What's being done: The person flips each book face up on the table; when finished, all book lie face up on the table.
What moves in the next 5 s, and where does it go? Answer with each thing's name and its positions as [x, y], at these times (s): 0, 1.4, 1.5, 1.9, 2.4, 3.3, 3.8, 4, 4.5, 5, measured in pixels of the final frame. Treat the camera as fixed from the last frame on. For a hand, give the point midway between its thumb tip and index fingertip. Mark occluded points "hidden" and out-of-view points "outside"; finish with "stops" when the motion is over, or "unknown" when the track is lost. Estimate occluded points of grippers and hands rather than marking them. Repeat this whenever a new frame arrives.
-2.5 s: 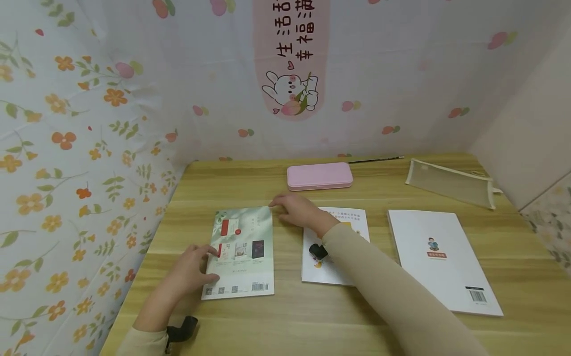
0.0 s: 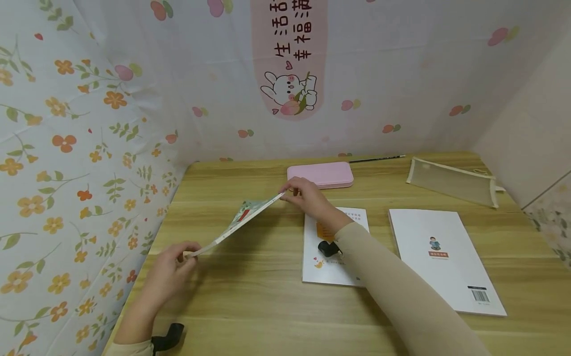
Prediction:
white magazine with dark cover picture and green back: [243, 220] [238, 227] [240, 231] [246, 237] [246, 238] [246, 237] [246, 238] [245, 238] [242, 239] [239, 241]
left hand: [201, 254] [193, 242] [197, 246] [207, 262] [207, 254] [217, 217] [213, 225] [210, 229] [209, 240] [205, 251]
right hand: [282, 197] [282, 204] [282, 206] [285, 211] [286, 221] [284, 263] [288, 254] [291, 247] [290, 231] [285, 219]

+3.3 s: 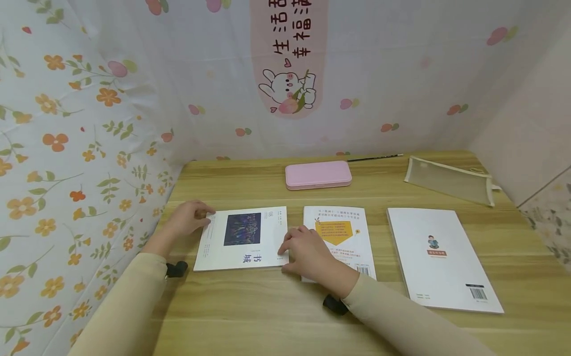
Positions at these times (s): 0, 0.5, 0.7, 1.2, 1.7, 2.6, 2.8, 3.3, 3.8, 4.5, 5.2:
left hand: [214, 217] [210, 224] [208, 229] [206, 240] [203, 251] [213, 263] [224, 248] [265, 237] [291, 247] [310, 267] [310, 273]
right hand: [283, 263] [288, 253] [290, 247] [289, 230] [284, 218] [282, 209] [294, 210] [335, 211] [364, 214] stops

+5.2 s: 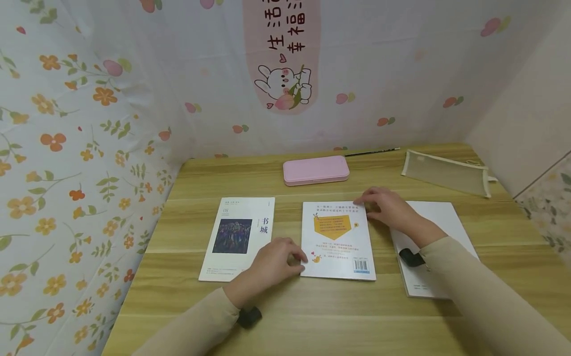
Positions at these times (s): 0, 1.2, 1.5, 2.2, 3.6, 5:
children's book with orange cartoon animal: [336, 238] [332, 219] [333, 216] [331, 205] [330, 234] [330, 234]
left hand: [308, 267] [295, 250] [291, 242] [292, 235] [298, 262] [298, 219]
right hand: [365, 211] [372, 191] [374, 186] [376, 177] [356, 210] [370, 257]

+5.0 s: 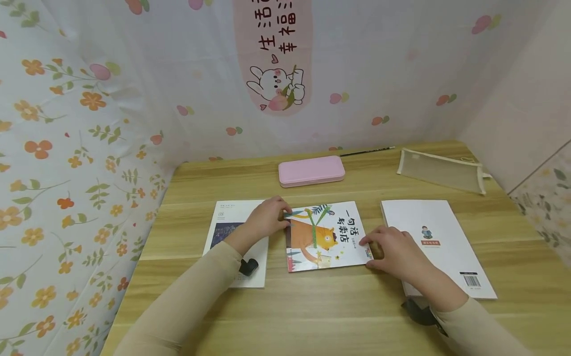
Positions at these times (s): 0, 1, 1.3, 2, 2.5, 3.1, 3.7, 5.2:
left hand: [294, 220] [285, 237] [284, 246] [295, 267] [319, 262] [386, 266] [415, 276] [411, 283]
right hand: [367, 257] [369, 230] [366, 222] [353, 208] [369, 209] [425, 206] [455, 207] [462, 211]

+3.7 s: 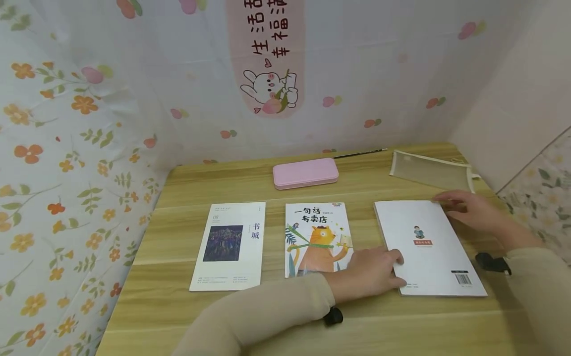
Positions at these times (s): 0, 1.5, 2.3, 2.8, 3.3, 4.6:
large book with garden cover and white back: [426, 245] [431, 245] [427, 230] [421, 219] [420, 217] [411, 236]
left hand: [407, 275] [404, 283] [389, 267] [385, 263] [382, 247] [383, 263]
right hand: [445, 207] [452, 211] [461, 197] [461, 178] [456, 180] [436, 210]

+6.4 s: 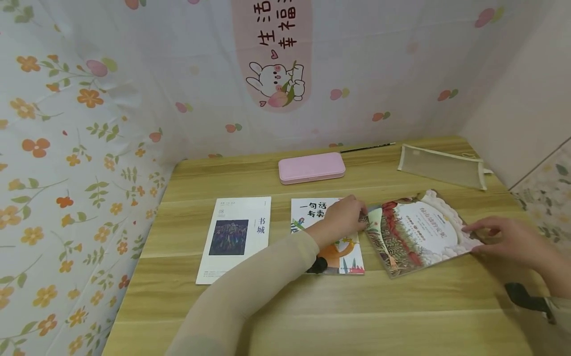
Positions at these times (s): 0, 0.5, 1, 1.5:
left hand: [371, 222] [373, 230] [381, 249] [389, 262]
right hand: [474, 242] [473, 228] [462, 212] [450, 203]

